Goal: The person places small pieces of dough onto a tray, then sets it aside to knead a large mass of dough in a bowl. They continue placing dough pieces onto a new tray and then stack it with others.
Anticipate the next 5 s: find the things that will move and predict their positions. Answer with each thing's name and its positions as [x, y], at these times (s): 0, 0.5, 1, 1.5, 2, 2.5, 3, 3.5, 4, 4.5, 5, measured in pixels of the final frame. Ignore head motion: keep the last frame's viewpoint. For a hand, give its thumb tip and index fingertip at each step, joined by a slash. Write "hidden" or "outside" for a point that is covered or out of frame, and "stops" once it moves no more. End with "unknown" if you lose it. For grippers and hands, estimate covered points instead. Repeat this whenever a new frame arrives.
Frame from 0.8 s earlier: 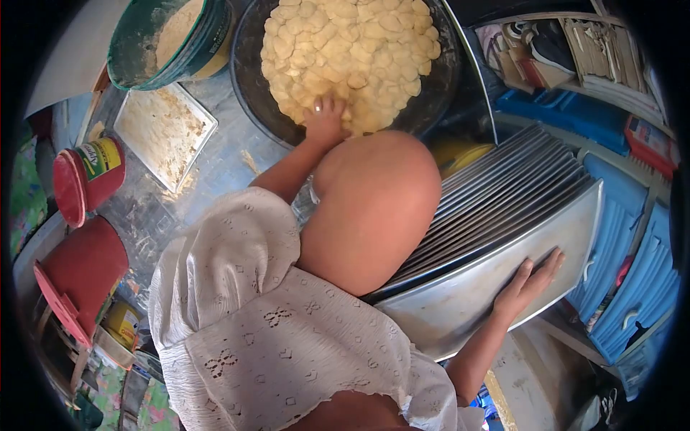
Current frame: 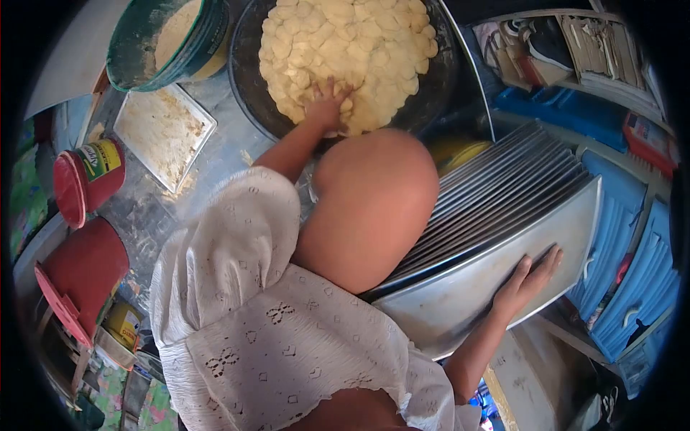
metal baking tray: [496, 276] [493, 273] [486, 261] [495, 272] [487, 252] stops
handful of dough pieces: [326, 102] [324, 107] [292, 85] [442, 183] [471, 317] [462, 319] [451, 312] stops
small dough piece: hidden hidden hidden hidden [492, 303] [507, 304] [507, 302] [519, 283] [581, 247] [573, 223] [573, 223]
small dough piece: hidden hidden hidden hidden [499, 319] [496, 320] [492, 319] [494, 316] [496, 310] [584, 220] hidden
small dough piece: hidden hidden hidden hidden hidden hidden hidden hidden hidden [478, 294] [553, 292]
left hand: [345, 132]/[350, 86] [346, 130]/[345, 99] [294, 81]/[289, 68] [417, 189]/[459, 156] [459, 334]/[499, 315] [487, 323]/[500, 305] [489, 316]/[499, 302] [507, 303]/[515, 292] [485, 308]/[499, 297] [575, 218]/[590, 201] [577, 233]/[585, 219]
right hand: [529, 256]/[557, 246] [528, 256]/[557, 247] [525, 252]/[555, 246] [524, 314]/[552, 268] [490, 316]/[516, 307] [514, 320]/[521, 313] [501, 310]/[525, 308] [509, 295]/[529, 292] [589, 262]/[593, 255] [499, 294]/[510, 273] [556, 292]/[561, 287]

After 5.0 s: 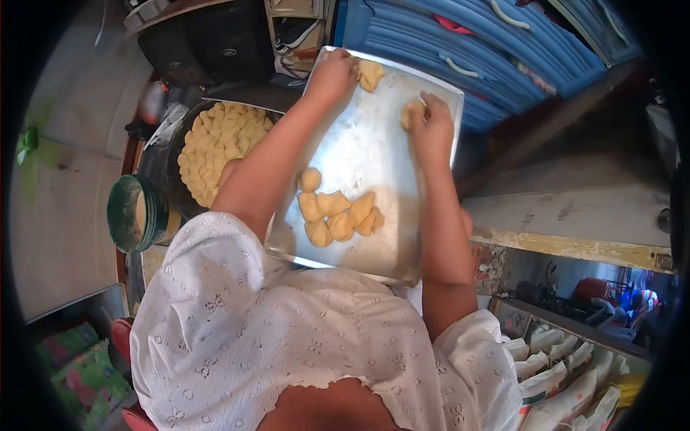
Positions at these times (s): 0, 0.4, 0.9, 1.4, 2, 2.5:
small dough piece: [412, 114] [412, 85] [402, 88] hidden hidden [406, 86]
small dough piece: [361, 207] [361, 207] [361, 207] [403, 157] [446, 104] [430, 97]
left hand: [360, 75]/[358, 62] [377, 82]/[379, 72] [383, 79]/[388, 61] [475, 105]/[481, 100] [408, 91]/[403, 80] [401, 90]/[401, 75]
right hand: [408, 110]/[416, 104] [408, 76]/[416, 74] [363, 182]/[370, 162] [404, 169]/[408, 153] [439, 102]/[448, 93] [413, 115]/[423, 98]

